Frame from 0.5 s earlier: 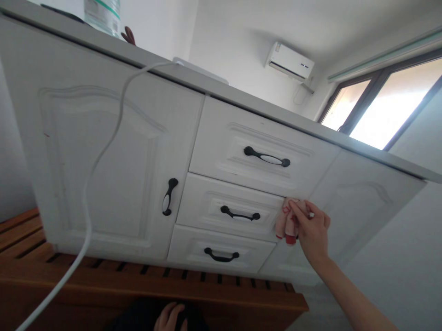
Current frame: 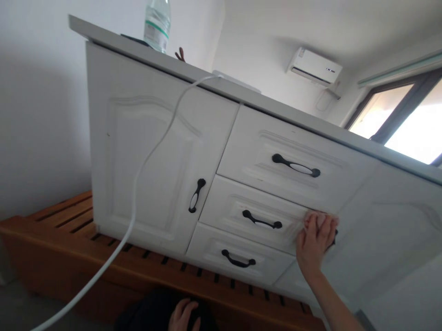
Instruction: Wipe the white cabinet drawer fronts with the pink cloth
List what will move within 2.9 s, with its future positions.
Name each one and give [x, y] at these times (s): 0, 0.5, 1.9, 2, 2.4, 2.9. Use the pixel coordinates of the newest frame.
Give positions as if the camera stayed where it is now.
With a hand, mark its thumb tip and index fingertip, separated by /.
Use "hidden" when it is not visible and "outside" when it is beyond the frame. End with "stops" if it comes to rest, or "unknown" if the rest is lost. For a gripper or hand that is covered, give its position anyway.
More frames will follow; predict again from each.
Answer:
pink cloth with red pattern: [319, 221] [222, 182] [237, 204] [226, 208] [226, 199] [213, 223]
right hand: [303, 228]/[315, 216] [222, 196]/[213, 184] [247, 214]/[239, 206] [228, 211]/[224, 205] [223, 203]/[219, 200] [217, 233]/[212, 232]

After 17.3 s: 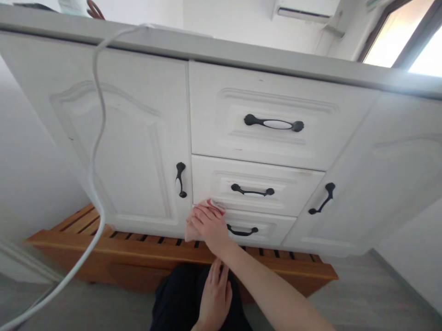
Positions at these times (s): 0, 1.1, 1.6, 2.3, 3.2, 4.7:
pink cloth with red pattern: [200, 219] [261, 219] [196, 226] [258, 242] [198, 225] [303, 315]
left hand: [223, 284]/[228, 267] [210, 288]/[211, 272] [207, 287]/[209, 271] [207, 289]/[209, 272] [206, 289]/[208, 272] [217, 292]/[218, 278]
right hand: [194, 228]/[191, 221] [256, 228]/[259, 214] [197, 234]/[185, 224] [268, 246]/[256, 233] [201, 232]/[187, 225] [306, 306]/[297, 298]

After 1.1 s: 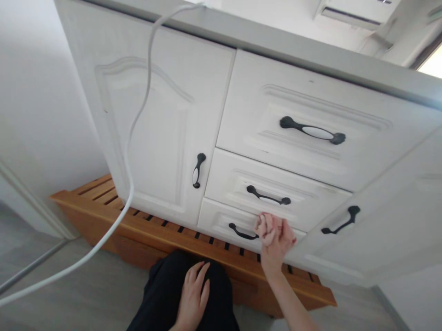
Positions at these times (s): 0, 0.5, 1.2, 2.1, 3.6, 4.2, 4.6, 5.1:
pink cloth with red pattern: [269, 227] [203, 218] [261, 249] [204, 218] outside outside [273, 326] outside
left hand: [205, 282]/[209, 266] [203, 280]/[207, 265] [202, 282]/[206, 266] [201, 281]/[205, 266] [212, 288]/[214, 274] outside/[279, 328] outside/[259, 300] outside/[259, 307]
right hand: [263, 234]/[269, 221] [203, 226]/[193, 215] [271, 256]/[260, 240] [206, 225]/[194, 215] [301, 327]/[291, 315] outside outside/[276, 329] outside/[281, 327]

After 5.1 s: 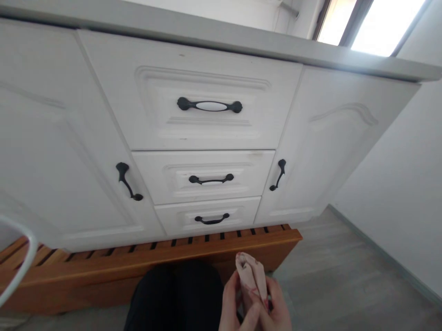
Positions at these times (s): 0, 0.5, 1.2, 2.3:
pink cloth with red pattern: [252, 283] [247, 291] [251, 295] [250, 287]
left hand: [250, 302]/[236, 273] [246, 301]/[240, 270] [243, 306]/[239, 275] [247, 281]/[241, 293]
right hand: [252, 291]/[252, 279] [254, 296]/[251, 289] [254, 302]/[252, 272] [254, 297]/[250, 284]

